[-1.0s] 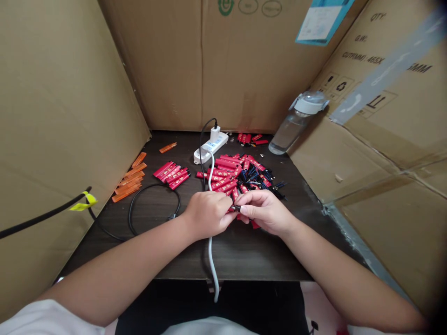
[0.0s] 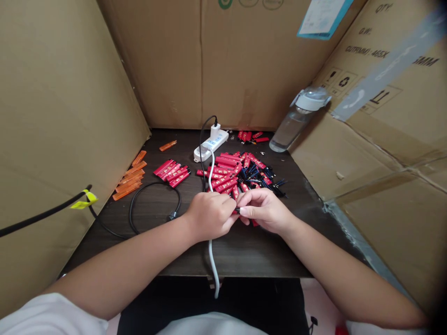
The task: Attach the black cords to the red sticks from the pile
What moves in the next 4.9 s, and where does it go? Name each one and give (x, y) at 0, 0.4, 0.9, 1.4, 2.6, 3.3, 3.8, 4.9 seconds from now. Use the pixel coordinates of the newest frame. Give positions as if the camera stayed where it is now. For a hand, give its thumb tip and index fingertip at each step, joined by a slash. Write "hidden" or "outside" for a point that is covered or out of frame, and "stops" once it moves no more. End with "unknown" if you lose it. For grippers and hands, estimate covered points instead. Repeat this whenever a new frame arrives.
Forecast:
red stick (lighter body): (230, 211) (230, 213) (200, 177) (187, 164) (188, 182) stops
red stick (lighter body): (251, 203) (251, 203) (251, 203) (251, 203) (252, 203) (243, 206) (210, 192) (215, 184)
red stick (lighter body): (260, 221) (260, 221) (260, 221) (260, 221) (260, 221) (260, 221) (260, 222) (282, 232)
small black cord piece: (237, 210) (237, 210) (204, 171) (192, 161) hidden hidden hidden hidden
left hand: (235, 211)/(229, 210) (246, 217)/(229, 214) (213, 175)/(203, 187) (200, 164)/(189, 172) (230, 195)/(234, 194) (241, 209)/(249, 202) (223, 177)/(221, 175) (231, 186)/(226, 187)
right hand: (240, 212)/(241, 209) (242, 207)/(245, 207) (271, 174)/(271, 181) (276, 169)/(276, 178) (261, 208)/(263, 211) (247, 213)/(241, 208) (251, 231)/(245, 222) (256, 188)/(256, 192)

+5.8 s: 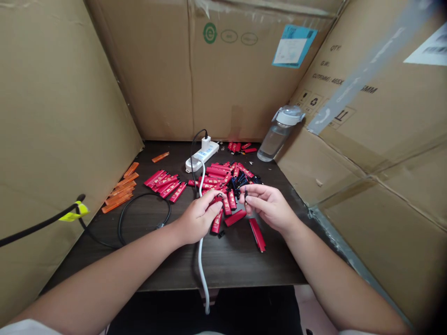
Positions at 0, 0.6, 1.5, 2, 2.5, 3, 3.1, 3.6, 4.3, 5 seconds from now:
red stick (lighter body): (213, 201) (210, 205) (217, 205) (220, 213) (219, 211) (221, 211) (220, 211) (220, 212) (203, 197) (213, 201)
small black cord piece: (245, 196) (247, 192) (246, 197) (238, 206) (233, 207) (233, 208) (231, 207) (232, 207) (243, 201) (253, 195)
left hand: (222, 203)/(227, 200) (220, 197)/(220, 200) (232, 207)/(232, 204) (236, 216)/(241, 207) (232, 213)/(237, 205) (234, 215)/(238, 207) (234, 215)/(238, 207) (236, 216)/(240, 210) (221, 195)/(219, 193) (227, 203)/(224, 202)
right hand: (246, 198)/(241, 190) (246, 196)/(245, 182) (247, 198)/(245, 191) (243, 209)/(244, 205) (239, 209)/(236, 208) (236, 209)/(236, 212) (236, 210)/(237, 213) (238, 213)/(234, 214) (225, 240)/(222, 237) (252, 193)/(252, 198)

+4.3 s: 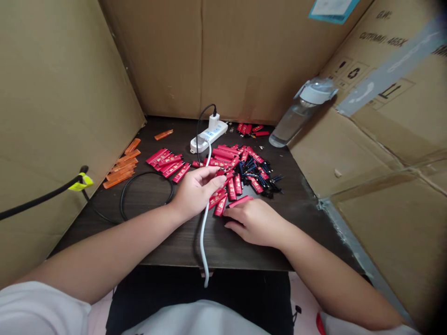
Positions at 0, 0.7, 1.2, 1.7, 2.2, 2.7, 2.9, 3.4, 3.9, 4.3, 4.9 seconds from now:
red stick (lighter body): (209, 180) (219, 184) (213, 178) (210, 176) (209, 176) (210, 175) (210, 175) (211, 176) (211, 177) (212, 177) (215, 178)
small black cord piece: (253, 186) (264, 181) (258, 174) (285, 166) hidden hidden hidden hidden hidden hidden hidden
small black cord piece: hidden hidden hidden hidden hidden hidden hidden (268, 190) (269, 186) (285, 165) (272, 176)
left hand: (228, 178)/(226, 176) (235, 187)/(231, 186) (228, 178)/(224, 182) (226, 176)/(222, 178) (226, 175)/(222, 176) (225, 176)/(221, 177) (224, 175)/(221, 177) (226, 175)/(221, 177) (226, 178)/(221, 181) (227, 179)/(223, 182) (228, 180)/(226, 182)
right hand: (229, 224)/(225, 220) (264, 179)/(263, 184) (262, 170)/(263, 170) (284, 165)/(289, 157) (284, 160)/(282, 162) (279, 174)/(271, 176) (278, 173)/(271, 175) (268, 197)/(267, 196) (269, 189)/(270, 191) (283, 165)/(284, 168) (272, 180)/(265, 165)

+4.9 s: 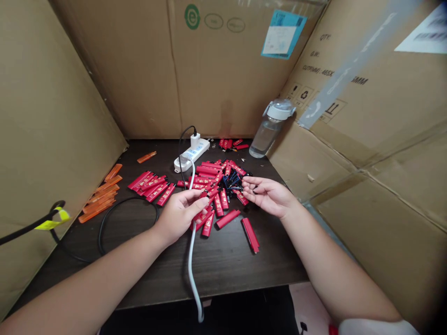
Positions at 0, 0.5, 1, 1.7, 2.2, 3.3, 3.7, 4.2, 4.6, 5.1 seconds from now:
red stick (lighter body): (198, 198) (198, 202) (198, 201) (205, 210) (208, 212) (196, 210) (197, 215) (201, 223) (205, 221) (210, 221)
small black cord piece: (253, 189) (236, 189) (233, 189) (226, 207) (222, 210) (229, 203) (224, 206) (228, 206) (226, 211) (221, 209)
left hand: (210, 199)/(209, 201) (213, 202)/(209, 203) (213, 201)/(211, 202) (220, 212)/(221, 209) (223, 214)/(225, 211) (216, 206)/(203, 219) (213, 211)/(199, 225) (209, 201)/(210, 218) (213, 198)/(217, 222) (220, 202)/(223, 225)
right hand: (254, 192)/(245, 178) (246, 194)/(239, 183) (243, 181)/(238, 188) (231, 207)/(225, 207) (226, 214)/(222, 211) (234, 206)/(230, 195) (232, 198)/(232, 195) (233, 210)/(228, 199) (230, 214)/(228, 205) (222, 216)/(223, 212)

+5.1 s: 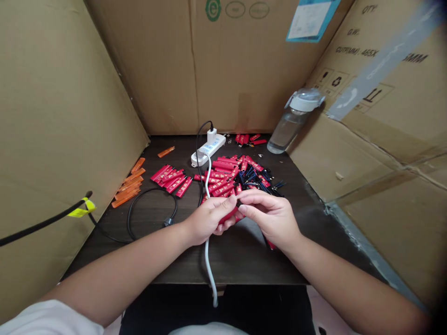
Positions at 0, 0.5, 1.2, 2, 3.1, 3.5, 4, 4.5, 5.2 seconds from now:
red stick (lighter body): (227, 213) (227, 214) (226, 206) (205, 187) (184, 176) (184, 180) (183, 187) stops
red stick (lighter body): (240, 216) (240, 216) (240, 216) (240, 216) (240, 216) (250, 220) (247, 216) (226, 202) (221, 202)
small black cord piece: (239, 202) (238, 202) (224, 192) (209, 181) hidden hidden hidden hidden hidden
left hand: (238, 195)/(240, 217) (238, 196)/(240, 217) (233, 192)/(230, 213) (208, 177)/(213, 187) (191, 178)/(187, 168) (212, 183)/(212, 178) (238, 216)/(245, 202) (219, 201)/(229, 197) (219, 202)/(230, 197)
right hand: (240, 208)/(241, 205) (238, 207)/(236, 204) (236, 209)/(228, 203) (258, 181)/(253, 174) (255, 214)/(245, 215) (253, 216)/(246, 218) (242, 215)/(236, 213) (288, 181)/(284, 180) (285, 186)/(285, 188)

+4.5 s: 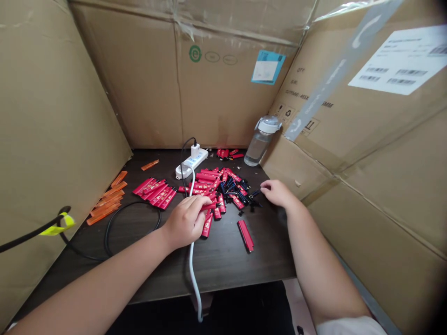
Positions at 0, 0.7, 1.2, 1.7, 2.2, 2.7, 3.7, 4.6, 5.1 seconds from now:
red stick (lighter body): (208, 206) (206, 205) (197, 204) (205, 208) (205, 214) (206, 218) (205, 216) (208, 203) (212, 204)
small black cord piece: (258, 193) (256, 193) (232, 198) (221, 209) (221, 216) (221, 218) (223, 214) (228, 200) (226, 204)
left hand: (203, 210)/(212, 206) (203, 211)/(213, 205) (211, 203)/(210, 210) (220, 211)/(219, 217) (219, 218)/(217, 220) (221, 223)/(217, 228) (220, 220)/(219, 221) (213, 208)/(217, 201) (213, 211)/(217, 204)
right hand: (262, 190)/(259, 189) (260, 195)/(260, 196) (236, 197)/(239, 202) (225, 206)/(225, 209) (227, 211)/(229, 216) (230, 222)/(232, 224) (231, 203)/(233, 211) (231, 197)/(232, 203) (227, 203)/(229, 207)

